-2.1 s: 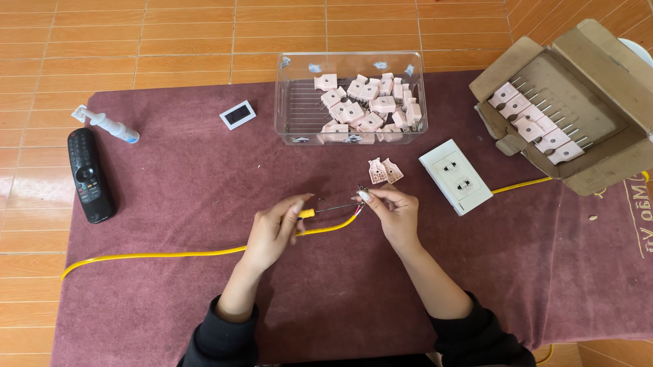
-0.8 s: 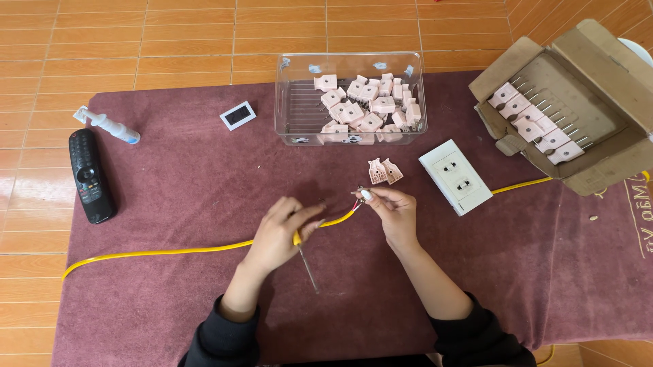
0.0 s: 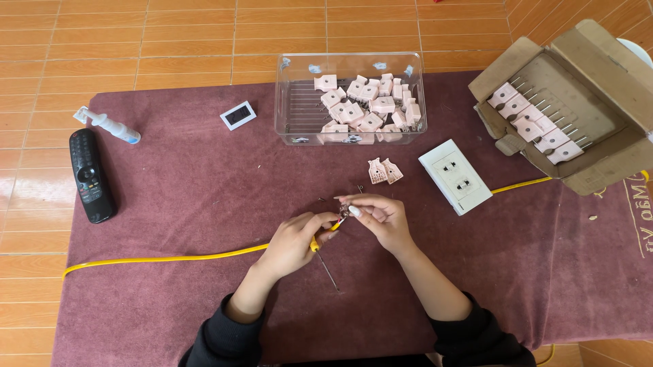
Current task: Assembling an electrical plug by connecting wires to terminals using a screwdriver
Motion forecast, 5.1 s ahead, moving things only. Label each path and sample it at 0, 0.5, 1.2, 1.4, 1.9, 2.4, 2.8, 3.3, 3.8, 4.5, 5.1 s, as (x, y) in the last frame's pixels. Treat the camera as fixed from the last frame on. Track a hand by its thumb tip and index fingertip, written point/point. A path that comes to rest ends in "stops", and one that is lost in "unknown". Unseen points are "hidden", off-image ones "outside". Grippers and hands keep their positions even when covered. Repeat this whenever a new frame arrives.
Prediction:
yellow-handled screwdriver: (316, 250) (312, 247) (311, 247) (312, 247) (313, 249) (314, 250) (314, 251) (312, 251) (313, 252) (268, 217) (308, 213)
yellow electrical cable: (214, 256) (215, 255) (214, 254) (214, 254) (215, 253) (215, 252) (215, 250) (215, 250) (215, 250) (218, 236) (217, 248)
metal plug prong: hidden (355, 200) (349, 208) (353, 198) (354, 199) (350, 207) (347, 211) (348, 214) (348, 218) (385, 180) (363, 195)
left hand: (330, 233)/(335, 214) (326, 224)/(336, 216) (325, 225)/(336, 217) (326, 225)/(338, 218) (325, 226)/(338, 221) (322, 229)/(339, 221) (321, 230)/(340, 221) (316, 230)/(341, 221) (323, 233)/(340, 227) (295, 210)/(289, 190) (299, 215)/(308, 207)
right hand: (353, 209)/(347, 202) (356, 206)/(356, 191) (355, 208)/(352, 197) (355, 204)/(352, 196) (355, 202)/(351, 192) (355, 205)/(354, 199) (354, 207)/(351, 200) (350, 210)/(347, 205) (348, 213)/(345, 207) (388, 179)/(384, 175) (364, 191)/(365, 184)

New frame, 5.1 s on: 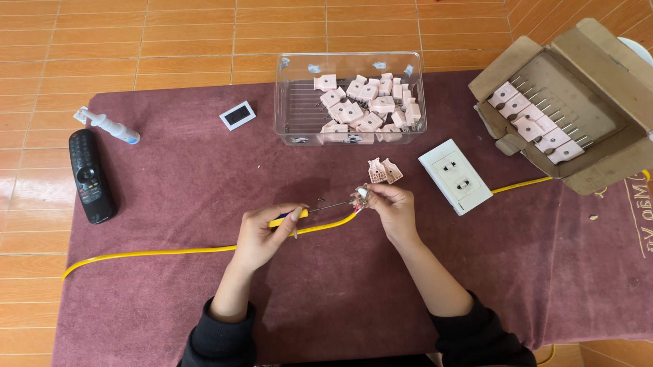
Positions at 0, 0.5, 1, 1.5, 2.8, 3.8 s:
yellow-handled screwdriver: (305, 213) (305, 214) (305, 211) (308, 210) (270, 184) (270, 184)
pink plug casing half: (377, 170) (377, 170) (377, 170) (377, 170) (377, 170) (350, 193)
metal plug prong: (361, 195) (359, 196) (358, 195) (358, 195) (355, 187) (355, 183)
left hand: (297, 215)/(305, 207) (297, 216)/(304, 212) (295, 208)/(304, 195) (302, 216)/(310, 204) (320, 223)/(325, 216) (320, 220)/(325, 215)
right hand: (362, 191)/(363, 183) (357, 195)/(357, 187) (355, 196)/(356, 189) (359, 197)/(359, 190) (362, 186)/(363, 174) (351, 203)/(354, 187)

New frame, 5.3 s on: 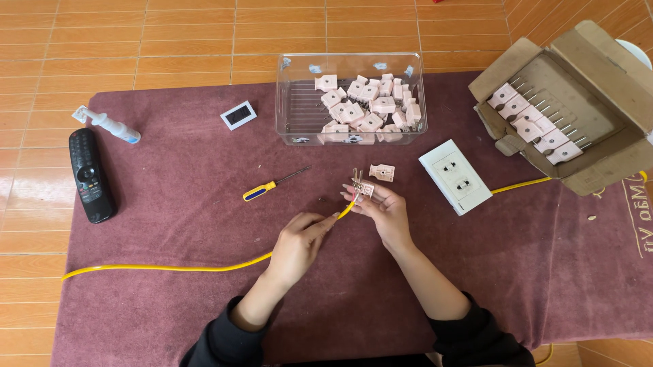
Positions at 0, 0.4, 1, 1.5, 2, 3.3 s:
yellow electrical cable: (217, 269) (217, 268) (217, 268) (214, 281) (219, 244) (216, 260)
pink plug casing half: (364, 189) (359, 191) (353, 206) (330, 227) (377, 185) (352, 203)
metal plug prong: (356, 178) (356, 188) (352, 193) (333, 220) (383, 178) (354, 195)
left hand: (324, 226)/(337, 218) (323, 229)/(336, 220) (326, 235)/(338, 226) (325, 219)/(329, 211) (310, 206)/(314, 199) (273, 186)/(272, 179)
right hand: (355, 197)/(358, 179) (354, 201)/(356, 180) (349, 199)/(347, 189) (330, 228)/(326, 221) (379, 181)/(374, 179) (352, 202)/(344, 199)

